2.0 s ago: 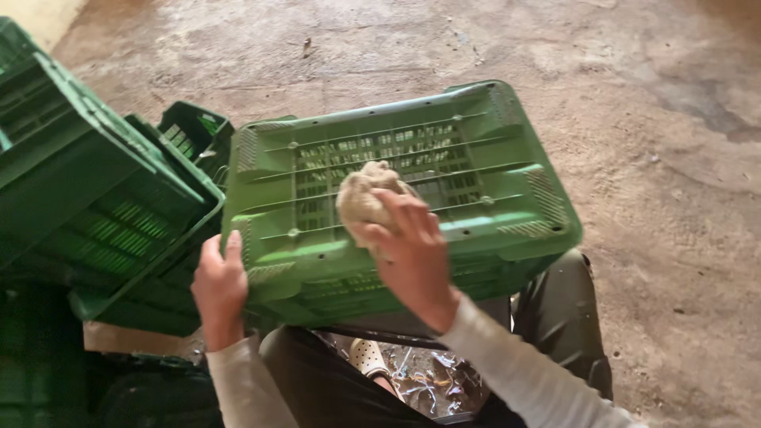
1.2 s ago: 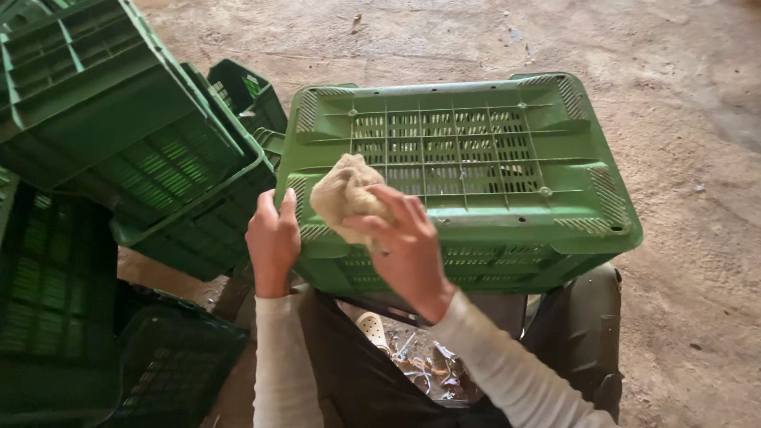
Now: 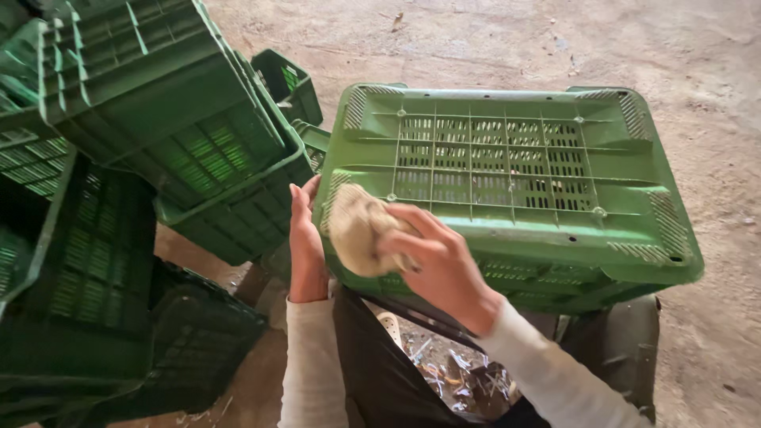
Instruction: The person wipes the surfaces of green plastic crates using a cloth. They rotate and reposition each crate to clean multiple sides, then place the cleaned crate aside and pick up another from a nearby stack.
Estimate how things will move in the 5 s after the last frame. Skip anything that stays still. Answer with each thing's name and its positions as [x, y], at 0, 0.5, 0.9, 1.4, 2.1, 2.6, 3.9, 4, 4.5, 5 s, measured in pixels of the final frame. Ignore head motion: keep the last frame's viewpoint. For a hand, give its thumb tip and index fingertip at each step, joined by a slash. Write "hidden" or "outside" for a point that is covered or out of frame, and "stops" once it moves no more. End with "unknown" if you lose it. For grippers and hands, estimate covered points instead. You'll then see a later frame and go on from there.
beige cloth: [363, 231] [325, 166] [375, 196] [329, 132] [327, 129] [380, 74] [522, 90] [562, 88] [451, 103] [624, 117]
left hand: [289, 187]/[325, 171] [294, 184]/[322, 169] [327, 156]/[326, 151] [324, 163]/[311, 148] [335, 165]/[304, 150] [354, 160]/[333, 156] [337, 166]/[336, 160] [335, 168]/[337, 160] [353, 169]/[347, 163] [365, 177]/[348, 166]
right hand: [399, 260]/[384, 247] [347, 183]/[334, 164] [388, 240]/[375, 189] [352, 136]/[329, 116] [351, 140]/[322, 120] [383, 89]/[384, 56] [534, 92]/[541, 81] [572, 97]/[577, 72] [458, 113]/[448, 100] [634, 128]/[645, 118]

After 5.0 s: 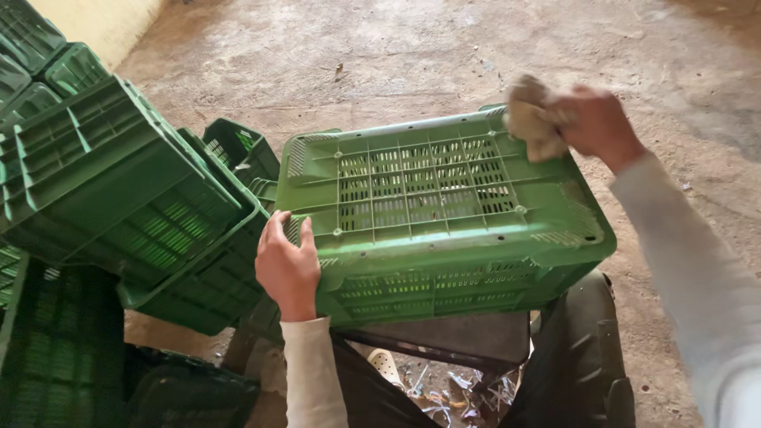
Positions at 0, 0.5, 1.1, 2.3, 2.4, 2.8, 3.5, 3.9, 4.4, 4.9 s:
green plastic crate: [438, 214] [432, 210] [441, 206] [431, 217] [431, 218] [435, 215] [420, 212] [430, 223] [440, 210] [425, 198]
beige cloth: [534, 118] [520, 205] [425, 235] [447, 125] [415, 116] [252, 190] [617, 236] [596, 279] [637, 172] [616, 150]
left hand: [305, 220]/[286, 213] [305, 216]/[285, 212] [293, 216]/[282, 213] [283, 216]/[280, 212] [280, 217]/[269, 208] [271, 224]/[252, 196] [238, 283]/[236, 259] [271, 307]/[280, 284] [217, 197]/[238, 230] [280, 143]/[244, 147]
right hand: [545, 125]/[552, 115] [544, 220]/[535, 207] [459, 231]/[446, 233] [465, 121]/[460, 102] [421, 111]/[419, 92] [262, 200]/[253, 196] [638, 278]/[638, 273] [612, 259]/[610, 246] [633, 149]/[621, 133] [644, 145]/[645, 129]

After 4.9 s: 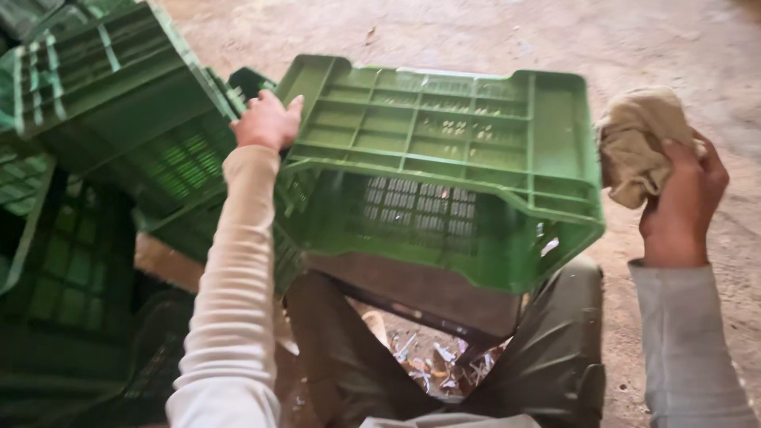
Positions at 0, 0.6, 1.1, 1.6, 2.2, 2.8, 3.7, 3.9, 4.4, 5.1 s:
green plastic crate: [438, 172] [422, 165] [425, 163] [424, 164] [416, 162] [414, 159] [412, 165] [408, 159] stops
beige cloth: [642, 143] [543, 116] [549, 141] [564, 86] [597, 184] [473, 111] [459, 119] [450, 115] [420, 89] [433, 92]
left hand: [300, 95]/[265, 95] [416, 118]/[400, 98] [376, 118]/[392, 99] [378, 121]/[397, 101] [388, 109]/[386, 103] [388, 109]/[377, 101] [397, 123]/[378, 107] [398, 118]/[381, 108] stops
right hand: [672, 140]/[677, 123] [554, 143]/[559, 109] [566, 173]/[563, 147] [582, 86]/[584, 66] [611, 219]/[630, 185] [486, 101]/[480, 83] [491, 135]/[451, 130] [474, 139]/[454, 125] [427, 90]/[416, 63] [442, 104]/[436, 69]

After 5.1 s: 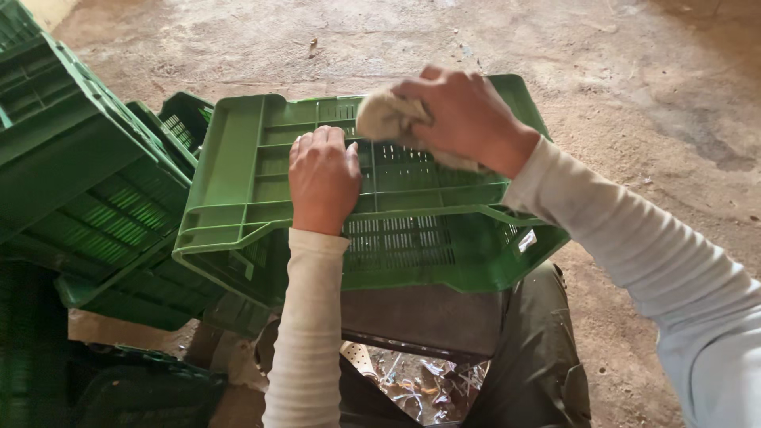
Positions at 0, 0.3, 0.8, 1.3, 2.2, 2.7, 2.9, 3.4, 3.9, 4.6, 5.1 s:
green plastic crate: [371, 188] [371, 188] [379, 192] [374, 196] [380, 193] [379, 190] [380, 200] [402, 193] [396, 193] [398, 204] [399, 199]
beige cloth: [392, 118] [377, 90] [402, 159] [382, 92] [491, 154] [411, 176] [483, 170] [252, 193] [345, 193] [193, 178] [199, 181]
left hand: [355, 148]/[341, 141] [355, 147]/[342, 139] [341, 138]/[331, 131] [353, 125]/[334, 136] [366, 128]/[342, 131] [346, 131]/[335, 133] [275, 125]/[267, 127] [200, 159]/[195, 160] [195, 166]/[196, 176] [148, 163]/[191, 150] [115, 161]/[160, 140]
right hand: [404, 130]/[393, 94] [386, 100]/[376, 69] [420, 184]/[402, 174] [384, 100]/[375, 69] [494, 164]/[480, 150] [438, 185]/[419, 174] [493, 192]/[491, 158] [258, 215]/[223, 195] [382, 199]/[356, 194] [197, 178]/[169, 163] [223, 197]/[189, 186]

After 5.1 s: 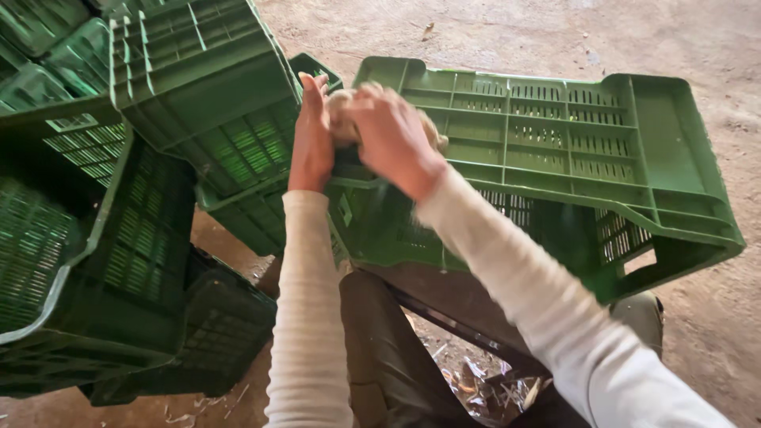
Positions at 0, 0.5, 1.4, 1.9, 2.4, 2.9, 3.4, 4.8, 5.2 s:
green plastic crate: [529, 176] [527, 175] [521, 191] [528, 192] [523, 179] stops
beige cloth: [351, 119] [386, 83] [413, 76] [567, 101] [402, 92] [509, 83] [565, 80] [456, 134] [427, 142]
left hand: [301, 84]/[322, 79] [306, 85]/[328, 78] [358, 104]/[352, 105] [355, 113]/[350, 110] [383, 107]/[354, 104] [357, 116]/[353, 111] [400, 139]/[373, 106] [365, 119]/[360, 110] [355, 116]/[355, 109]
right hand: [366, 139]/[342, 122] [363, 88]/[362, 84] [426, 81]/[416, 61] [597, 104]/[580, 79] [409, 90]/[390, 71] [535, 91]/[511, 80] [579, 95]/[578, 68] [469, 174]/[441, 143] [451, 167]/[423, 162]

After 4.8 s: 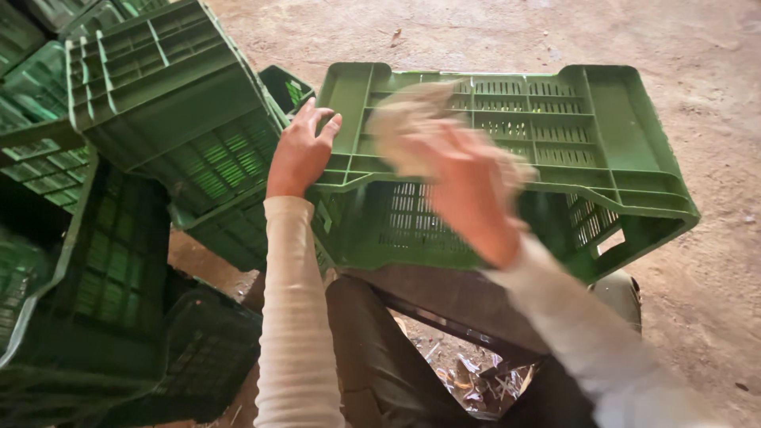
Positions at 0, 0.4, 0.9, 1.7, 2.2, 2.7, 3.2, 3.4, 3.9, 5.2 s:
beige cloth: [422, 128] [394, 138] [610, 136] [418, 154] [520, 148] [305, 150] [410, 136] [343, 139] [343, 72] [523, 127]
left hand: [334, 121]/[330, 114] [324, 118]/[325, 112] [328, 118]/[325, 113] [318, 119]/[319, 116] [286, 88]/[302, 100] [227, 106]/[291, 88] [269, 94]/[309, 94] [281, 94]/[307, 88] [294, 94]/[297, 84] [320, 112]/[306, 106]
right hand: [438, 166]/[408, 138] [420, 161]/[392, 157] [648, 174]/[623, 139] [459, 191]/[431, 191] [557, 193]/[527, 166] [331, 179]/[295, 164] [440, 154]/[406, 137] [362, 142]/[328, 125] [333, 71]/[325, 65] [554, 170]/[534, 149]

